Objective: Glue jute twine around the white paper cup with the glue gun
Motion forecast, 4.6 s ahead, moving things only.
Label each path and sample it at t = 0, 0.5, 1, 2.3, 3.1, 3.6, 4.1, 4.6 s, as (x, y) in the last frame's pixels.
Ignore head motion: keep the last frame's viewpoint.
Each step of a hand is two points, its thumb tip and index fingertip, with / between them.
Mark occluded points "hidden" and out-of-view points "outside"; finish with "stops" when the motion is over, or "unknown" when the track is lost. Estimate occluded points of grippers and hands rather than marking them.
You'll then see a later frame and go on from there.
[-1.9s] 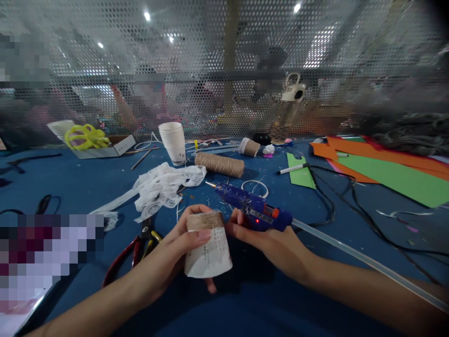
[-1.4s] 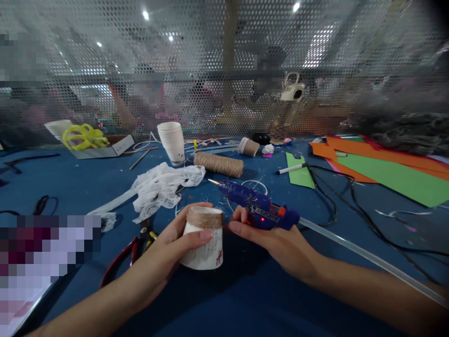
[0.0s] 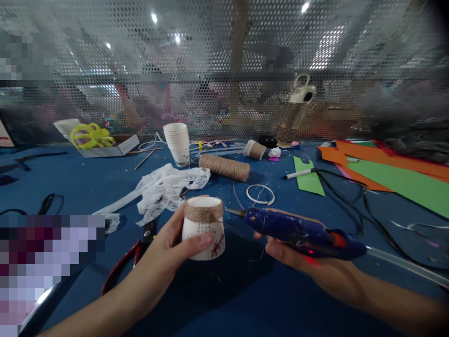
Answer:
blue hot glue gun: (300, 232) (297, 244) (301, 251) (302, 256) stops
right hand: (257, 244)/(262, 249) (261, 242)/(285, 260) (265, 253)/(289, 266) (271, 255)/(292, 267) (273, 252)/(293, 264) (273, 256)/(295, 268) (276, 256)/(296, 268) (275, 256)/(299, 268)

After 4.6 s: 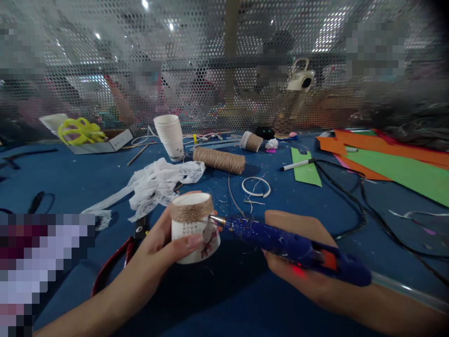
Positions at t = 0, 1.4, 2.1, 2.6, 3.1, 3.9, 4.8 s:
white printed paper cup with twine band: (194, 227) (193, 227) (194, 228) (195, 230) (205, 235) (207, 241) (208, 244)
blue hot glue gun: (295, 248) (295, 247) (297, 249) (299, 232) (276, 216) (268, 205) (264, 207)
left hand: (206, 224)/(203, 200) (206, 226)/(201, 197) (203, 231)/(199, 195) (208, 234)/(205, 201) (216, 233)/(212, 210) (216, 239)/(197, 209) (220, 244)/(199, 214)
right hand: (267, 248)/(291, 260) (266, 247)/(289, 259) (267, 248)/(290, 260) (260, 233)/(281, 249) (233, 238)/(253, 236) (236, 227)/(252, 234) (234, 230)/(250, 229)

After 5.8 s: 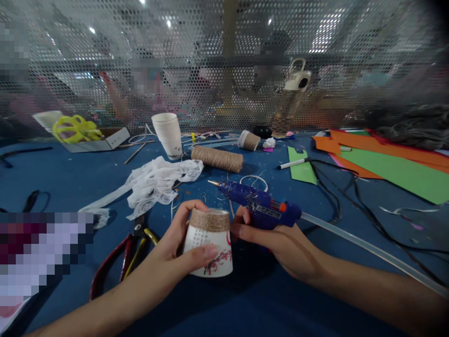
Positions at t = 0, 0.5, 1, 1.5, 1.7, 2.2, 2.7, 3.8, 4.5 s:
white printed paper cup with twine band: (208, 242) (205, 238) (195, 228) (192, 222) (192, 223) (207, 251) (208, 273) (175, 291) (193, 227)
blue hot glue gun: (260, 203) (262, 206) (272, 215) (284, 218) (283, 222) (268, 203) (275, 203) (284, 216) (302, 228)
spool of jute twine: (217, 158) (217, 158) (217, 158) (217, 158) (217, 158) (217, 158) (216, 160) (238, 156) (244, 154)
left hand: (217, 239)/(203, 213) (219, 238)/(207, 202) (209, 227)/(196, 196) (200, 216)/(195, 189) (198, 218)/(196, 191) (215, 260)/(220, 209) (207, 294)/(226, 222) unknown
right hand: (232, 230)/(247, 226) (231, 230)/(244, 234) (240, 225)/(241, 226) (247, 224)/(262, 246) (247, 234)/(263, 253) (241, 213)/(227, 208) (243, 209)/(237, 218) (249, 221)/(243, 233) (255, 231)/(252, 254)

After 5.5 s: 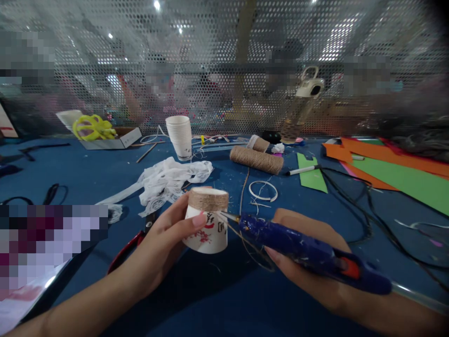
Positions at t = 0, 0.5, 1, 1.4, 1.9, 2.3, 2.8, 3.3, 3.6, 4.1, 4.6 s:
left hand: (211, 210)/(214, 192) (208, 210)/(208, 191) (208, 209)/(210, 190) (209, 210)/(209, 191) (212, 215)/(207, 190) (211, 215)/(204, 188) (211, 217)/(205, 185) (211, 218)/(206, 186) (207, 218)/(203, 187) (205, 216)/(207, 189) (212, 221)/(208, 190)
right hand: (268, 245)/(283, 261) (272, 242)/(292, 260) (269, 246)/(293, 259) (272, 245)/(293, 260) (269, 252)/(289, 267) (270, 250)/(290, 264) (269, 249)/(290, 265) (271, 251)/(292, 264) (270, 249)/(291, 262) (272, 249)/(289, 262) (271, 252)/(291, 265)

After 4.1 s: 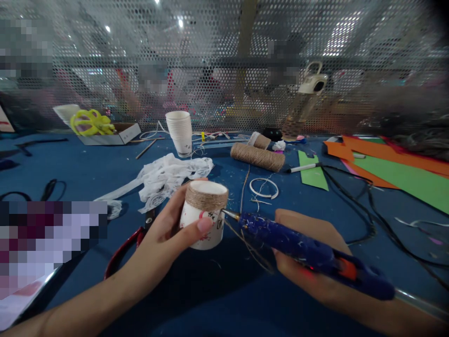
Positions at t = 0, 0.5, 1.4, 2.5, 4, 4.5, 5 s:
left hand: (206, 212)/(208, 185) (213, 217)/(209, 186) (212, 216)/(212, 187) (211, 218)/(211, 187) (203, 219)/(212, 191) (201, 218)/(206, 184) (201, 215)/(214, 194)

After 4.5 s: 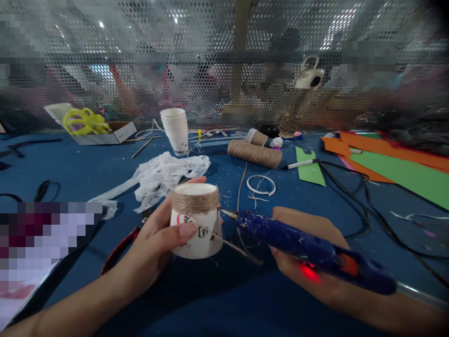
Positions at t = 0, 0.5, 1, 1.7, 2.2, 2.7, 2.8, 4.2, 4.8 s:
white printed paper cup with twine band: (196, 220) (197, 217) (201, 217) (208, 218) (208, 224) (207, 221) (207, 221) (208, 234) (209, 237)
blue hot glue gun: (311, 251) (312, 251) (315, 256) (295, 239) (289, 240) (282, 246) (283, 247) (280, 220) (277, 217)
left hand: (195, 217)/(202, 182) (196, 214)/(209, 192) (203, 218)/(210, 191) (222, 222)/(206, 188) (223, 229)/(208, 201) (222, 231)/(208, 203) (220, 231)/(208, 203) (225, 236)/(209, 209) (230, 234)/(211, 210)
right hand: (274, 243)/(292, 256) (273, 243)/(294, 259) (272, 246)/(287, 260) (244, 260)/(253, 242) (243, 264)/(249, 243) (240, 249)/(242, 243) (242, 249)/(242, 243) (240, 237)/(262, 233) (239, 239)/(258, 233)

